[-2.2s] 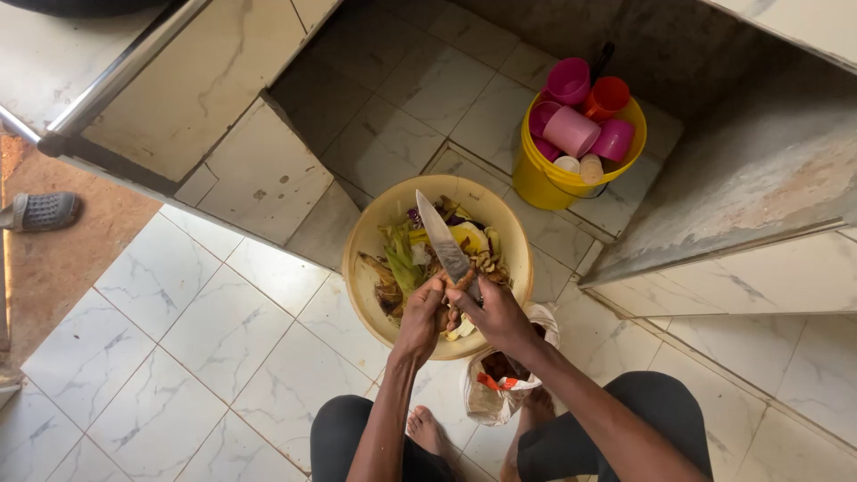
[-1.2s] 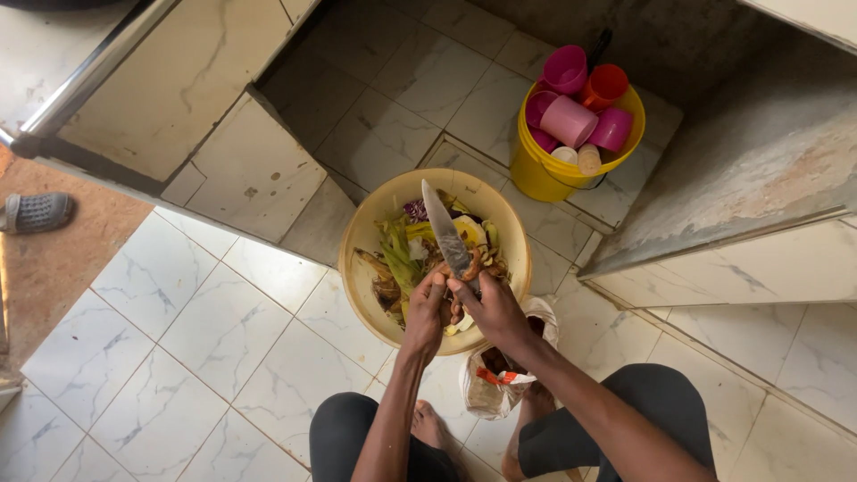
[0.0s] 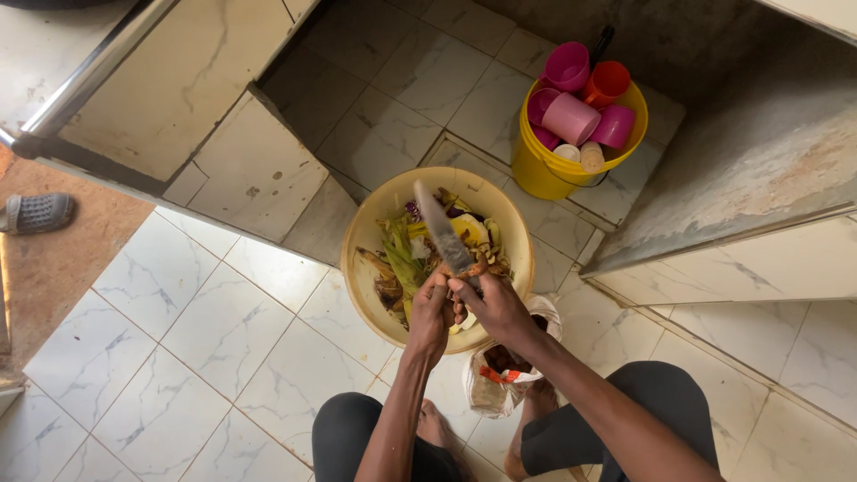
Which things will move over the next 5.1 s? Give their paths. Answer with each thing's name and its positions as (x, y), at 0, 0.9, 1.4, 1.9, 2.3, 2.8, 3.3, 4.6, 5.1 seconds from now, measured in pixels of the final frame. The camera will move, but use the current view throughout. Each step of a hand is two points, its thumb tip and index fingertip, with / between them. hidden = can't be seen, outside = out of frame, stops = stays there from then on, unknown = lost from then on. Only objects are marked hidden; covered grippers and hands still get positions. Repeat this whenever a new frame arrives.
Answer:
left hand: (442, 275)/(456, 260) (439, 277)/(446, 263) (444, 279)/(439, 260) (418, 268)/(449, 261) (443, 286)/(453, 267) (448, 291)/(443, 266) (442, 283)/(456, 270) (444, 280)/(459, 265) (430, 267)/(442, 261)
right hand: (454, 285)/(465, 301) (448, 279)/(465, 310) (453, 277)/(463, 304) (458, 271)/(464, 301) (452, 278)/(470, 296) (451, 280)/(464, 306) (452, 288)/(471, 305) (449, 283)/(471, 314) (437, 284)/(452, 297)

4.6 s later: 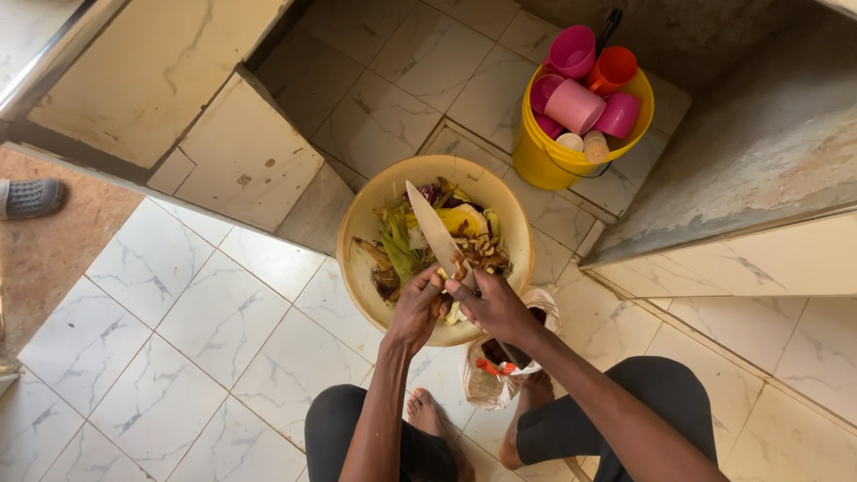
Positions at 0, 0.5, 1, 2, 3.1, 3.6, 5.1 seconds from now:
large kitchen knife with black handle: (455, 262) (452, 262) (463, 258) (453, 262) (460, 255) (470, 250) (459, 260)
left hand: (441, 271)/(457, 254) (427, 258)/(440, 251) (436, 263)/(455, 263) (426, 262)/(451, 252) (430, 258)/(451, 252) (442, 275)/(458, 258) (431, 269)/(456, 275)
right hand: (447, 274)/(469, 306) (434, 275)/(450, 289) (439, 279)/(451, 283) (448, 264)/(456, 287) (461, 248)/(463, 287) (449, 278)/(461, 281) (459, 272)/(456, 291)

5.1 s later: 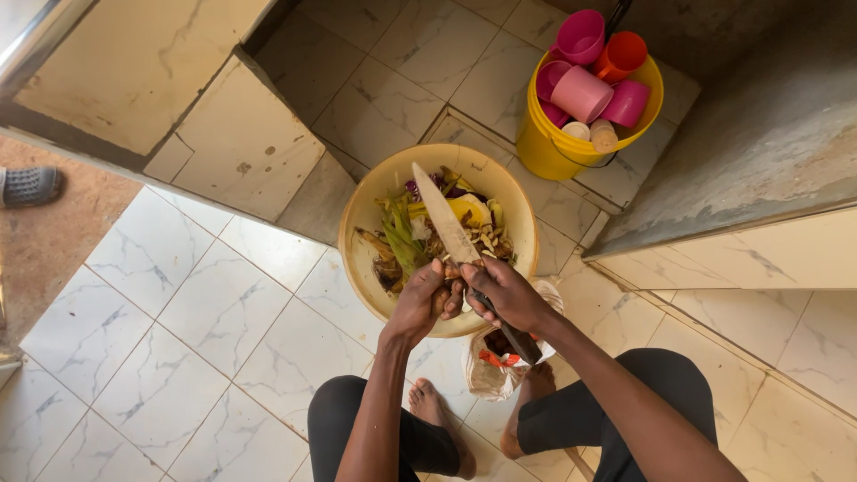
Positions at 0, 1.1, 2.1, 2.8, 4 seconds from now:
right hand: (466, 265)/(463, 284) (465, 266)/(472, 281) (463, 279)/(473, 292) (455, 285)/(475, 282) (446, 285)/(459, 293)

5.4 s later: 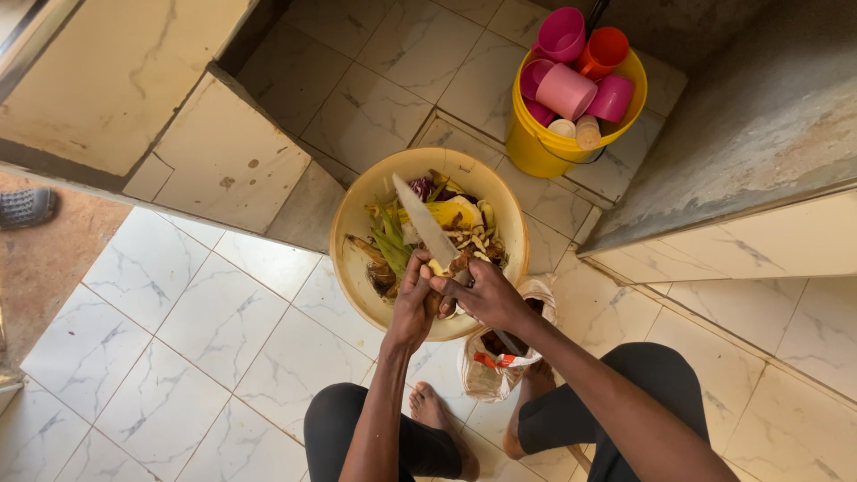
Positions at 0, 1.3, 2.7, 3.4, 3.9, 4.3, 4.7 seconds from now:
large kitchen knife with black handle: (449, 257) (446, 261) (431, 250) (451, 263) (453, 253) (448, 262) (448, 253)
small brown potato: hidden hidden hidden (412, 280) (436, 266) (439, 275) (435, 273)
left hand: (427, 270)/(437, 260) (425, 265)/(435, 252) outside (401, 278)/(404, 262) (424, 257)/(438, 243) (430, 261)/(444, 256) (428, 255)/(443, 254)
right hand: (428, 272)/(447, 286) (442, 277)/(458, 294) (421, 265)/(443, 254) (430, 270)/(442, 278) (431, 275)/(450, 278) (437, 279)/(448, 282) (430, 273)/(443, 267)

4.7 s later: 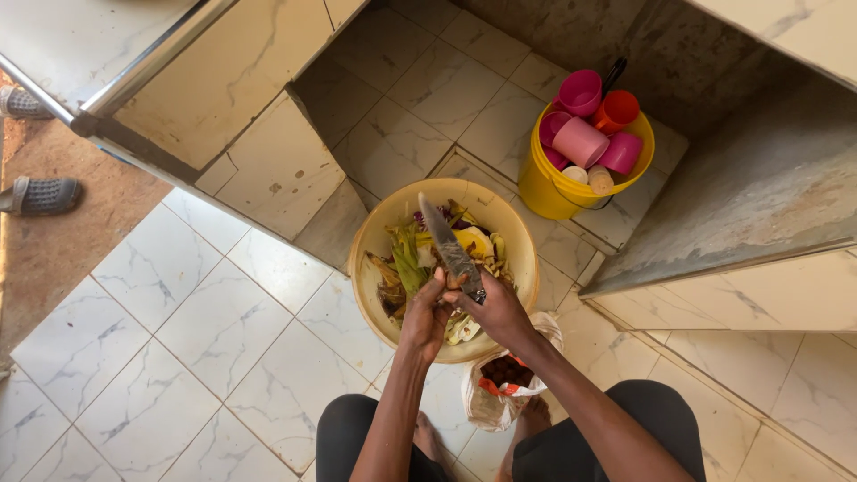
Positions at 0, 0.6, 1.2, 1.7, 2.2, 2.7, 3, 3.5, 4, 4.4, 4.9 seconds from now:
left hand: (442, 271)/(456, 272) (449, 272)/(455, 281) (458, 285)/(465, 263) (456, 282)/(460, 265) (451, 283)/(462, 270) (454, 276)/(460, 264) (454, 277)/(458, 269) (456, 288)/(465, 270) (445, 274)/(457, 261) (451, 284)/(461, 269) (451, 281)/(456, 263)
right hand: (444, 287)/(455, 284) (449, 288)/(463, 279) (462, 286)/(463, 289) (460, 286)/(460, 301) (466, 284)/(464, 302) (461, 284)/(465, 277) (461, 282)/(466, 292) (465, 289)/(467, 290) (459, 287)/(468, 294) (457, 292)/(468, 295) (461, 285)/(465, 306)

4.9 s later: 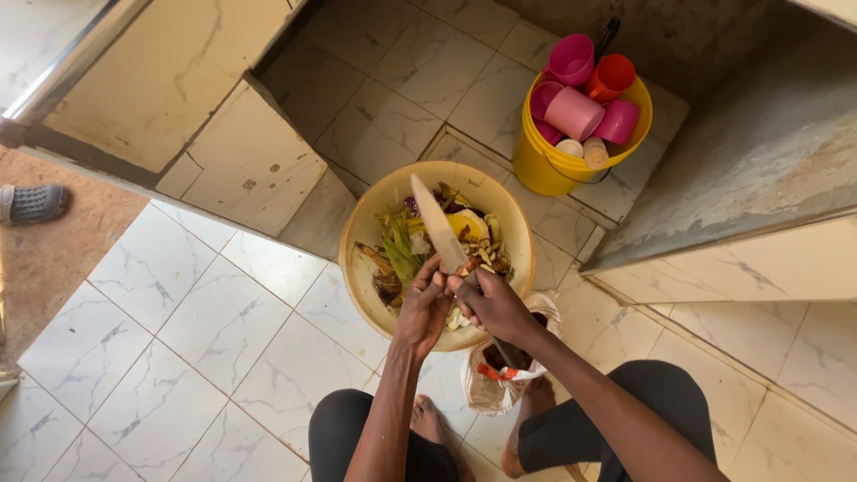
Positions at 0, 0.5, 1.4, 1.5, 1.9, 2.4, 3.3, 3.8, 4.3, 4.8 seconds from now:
large kitchen knife with black handle: (455, 261) (464, 266) (455, 263) (455, 260) (468, 258) (474, 252) (464, 259) stops
left hand: (443, 272)/(447, 252) (441, 271)/(450, 256) (443, 274)/(440, 261) (443, 273)/(440, 263) (444, 269)/(445, 254) (448, 269)/(445, 259) (448, 279)/(454, 255) (444, 272)/(444, 255) (447, 272)/(445, 256) (442, 268)/(465, 271)
right hand: (452, 276)/(458, 297) (446, 285)/(464, 296) (453, 279)/(463, 305) (455, 278)/(466, 308) (456, 273)/(468, 293) (460, 269)/(465, 280) (455, 277)/(468, 297) (460, 269)/(470, 288) (458, 265)/(465, 287) (465, 269)/(472, 291)

